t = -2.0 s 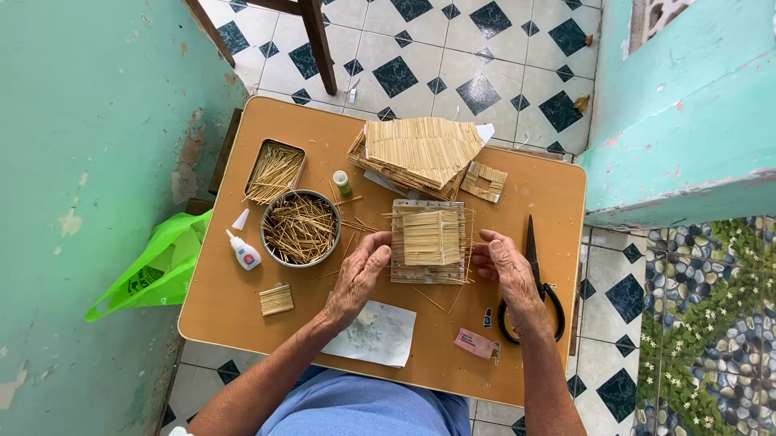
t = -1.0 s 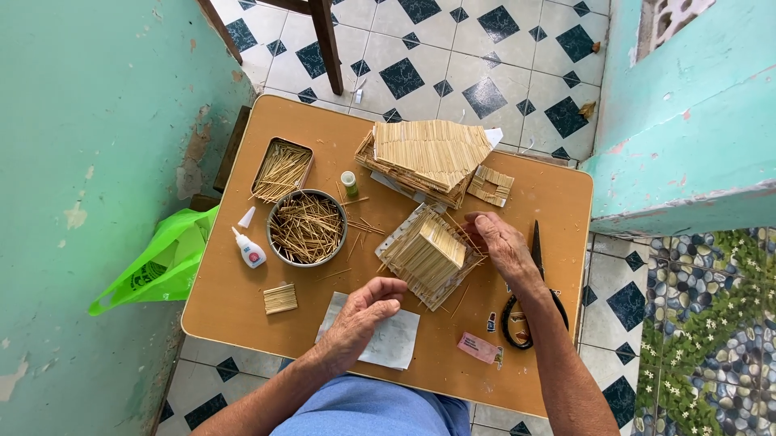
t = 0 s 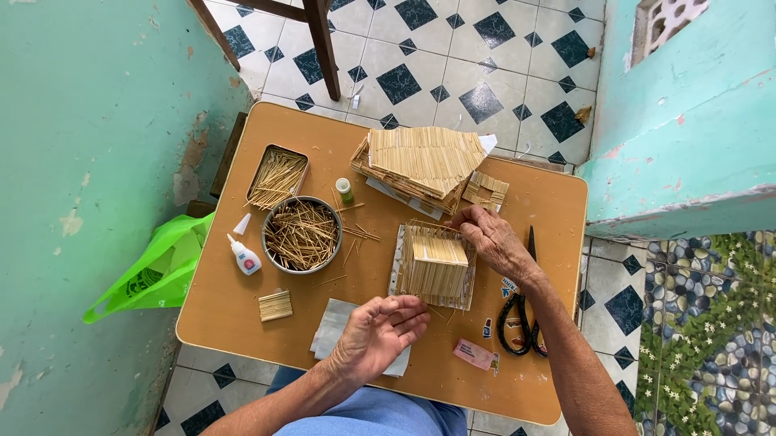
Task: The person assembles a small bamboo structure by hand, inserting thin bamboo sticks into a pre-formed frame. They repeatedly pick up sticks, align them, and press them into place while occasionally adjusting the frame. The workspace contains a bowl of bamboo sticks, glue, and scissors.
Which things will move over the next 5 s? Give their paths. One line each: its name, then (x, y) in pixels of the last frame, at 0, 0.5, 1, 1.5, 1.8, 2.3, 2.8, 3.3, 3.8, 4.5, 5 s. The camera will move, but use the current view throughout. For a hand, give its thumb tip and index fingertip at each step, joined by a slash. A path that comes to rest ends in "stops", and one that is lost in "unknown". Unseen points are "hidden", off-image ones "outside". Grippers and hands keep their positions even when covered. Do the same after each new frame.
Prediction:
left hand: (395, 306)/(414, 301) (404, 309)/(413, 304) (402, 306)/(415, 305) (412, 348)/(419, 339) (416, 347)/(426, 331) (400, 313)/(404, 294) (394, 286)/(398, 268) (404, 279)/(404, 275) (404, 278)/(402, 277) stops
right hand: (468, 224)/(455, 226) (469, 221)/(456, 222) (468, 221)/(453, 220) (488, 255)/(486, 237) (455, 327)/(462, 313) (461, 320)/(481, 297) (457, 305)/(470, 291) (468, 299)/(484, 279) stops

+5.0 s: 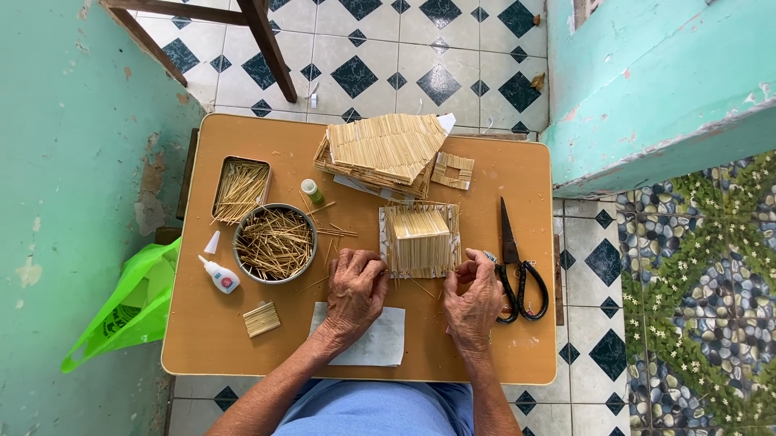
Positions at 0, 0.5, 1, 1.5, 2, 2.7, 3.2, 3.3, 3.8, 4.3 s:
left hand: (385, 273)/(385, 273) (385, 272)/(384, 273) (384, 271)/(384, 271) (383, 270)/(383, 270) (384, 272)/(383, 271) (382, 269)/(382, 266) (383, 267)/(382, 266) (383, 265)/(380, 266) (371, 258)/(374, 255) (386, 295)/(392, 281)
right hand: (451, 277)/(466, 254) (459, 280)/(472, 253) (466, 252)/(470, 238) (461, 252)/(466, 239) (460, 252)/(465, 240) (451, 282)/(457, 277) (463, 280)/(468, 282) (466, 277)/(470, 278) (470, 258)/(470, 256) (464, 248)/(442, 218)

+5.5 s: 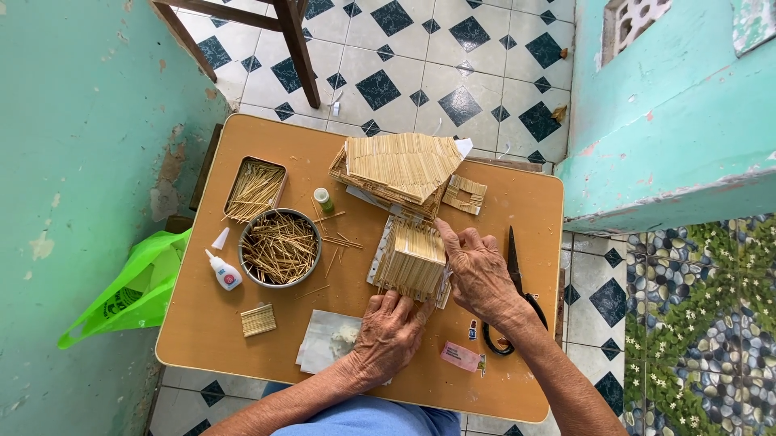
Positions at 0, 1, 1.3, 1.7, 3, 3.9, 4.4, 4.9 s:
thin bamboo stick: hidden hidden hidden hidden hidden (458, 264) (467, 262) (474, 241)
left hand: (418, 319)/(433, 296) (418, 321)/(431, 299) (417, 321)/(431, 297) (416, 319)/(431, 295) (414, 324)/(431, 304) (418, 277)/(429, 263) (431, 257)/(435, 252) (444, 246)/(455, 244)
right hand: (464, 274)/(439, 221) (456, 268)/(436, 232) (470, 265)/(439, 228) (461, 260)/(437, 233) (451, 270)/(433, 234) (469, 272)/(470, 266) (478, 267)/(479, 270) (468, 259)/(472, 254)

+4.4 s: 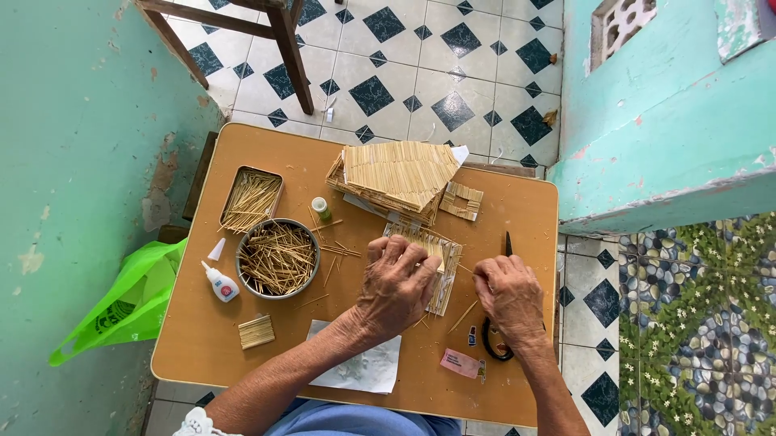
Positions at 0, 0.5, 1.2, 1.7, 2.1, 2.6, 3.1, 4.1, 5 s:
thin bamboo stick: (466, 269) (473, 249) hidden hidden hidden hidden hidden (466, 253) (466, 253)
left hand: (432, 267)/(437, 262) (443, 254)/(454, 252) (475, 277)/(469, 239) (461, 245)/(464, 241) (459, 243)/(467, 240) (453, 239)/(463, 238) (455, 243)/(460, 245) (453, 241)/(458, 247) (452, 237)/(455, 247)
right hand: (477, 274)/(478, 276) (467, 267)/(471, 261) (457, 258)/(465, 253) (459, 262)/(467, 256) (460, 259)/(466, 255) (458, 260)/(462, 254) (456, 259)/(460, 254) (465, 254)/(476, 251) (465, 255)/(473, 251)

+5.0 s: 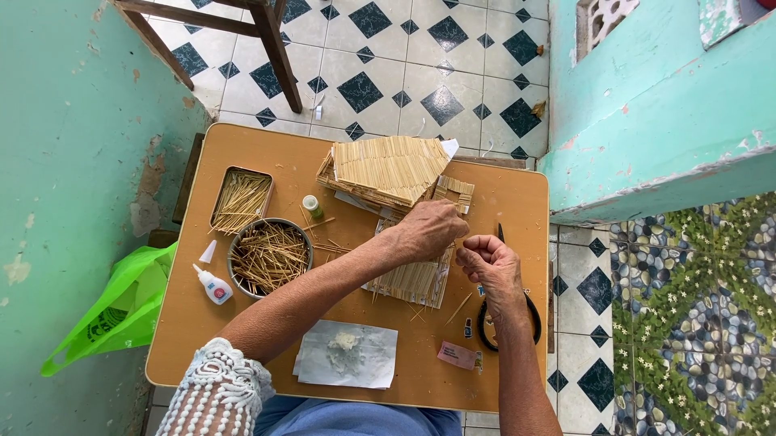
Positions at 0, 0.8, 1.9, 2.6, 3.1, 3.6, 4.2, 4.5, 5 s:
thin bamboo stick: (458, 246) hidden (454, 247) (461, 249) (450, 247) (444, 251) stops
right hand: (457, 247)/(466, 244) (452, 251)/(458, 244) (446, 248)/(457, 244) (439, 253)/(458, 242) (440, 255)/(457, 245) (440, 256)/(455, 247) (439, 256)/(447, 252) stops

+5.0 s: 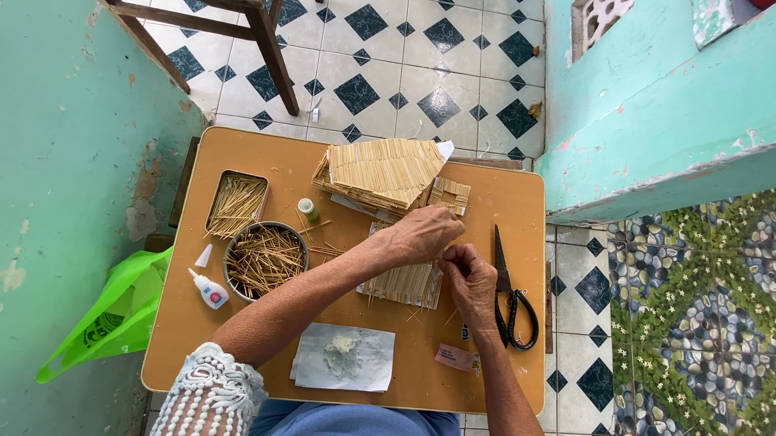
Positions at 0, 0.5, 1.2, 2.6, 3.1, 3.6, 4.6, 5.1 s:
thin bamboo stick: (439, 255) (439, 254) (442, 252) hidden hidden (438, 250) (445, 242) (447, 241)
left hand: (439, 240)/(445, 238) (435, 237)/(447, 234) (433, 235)/(441, 235) (436, 243)/(449, 235) (434, 249)/(447, 243) (406, 257)/(422, 251) (385, 261)/(403, 254) (390, 262)/(399, 256)
right hand: (438, 256)/(443, 255) (440, 256)/(459, 243) (440, 255)/(456, 246) (448, 252)/(449, 252) (452, 254)/(453, 255) (440, 253)/(442, 251) stops

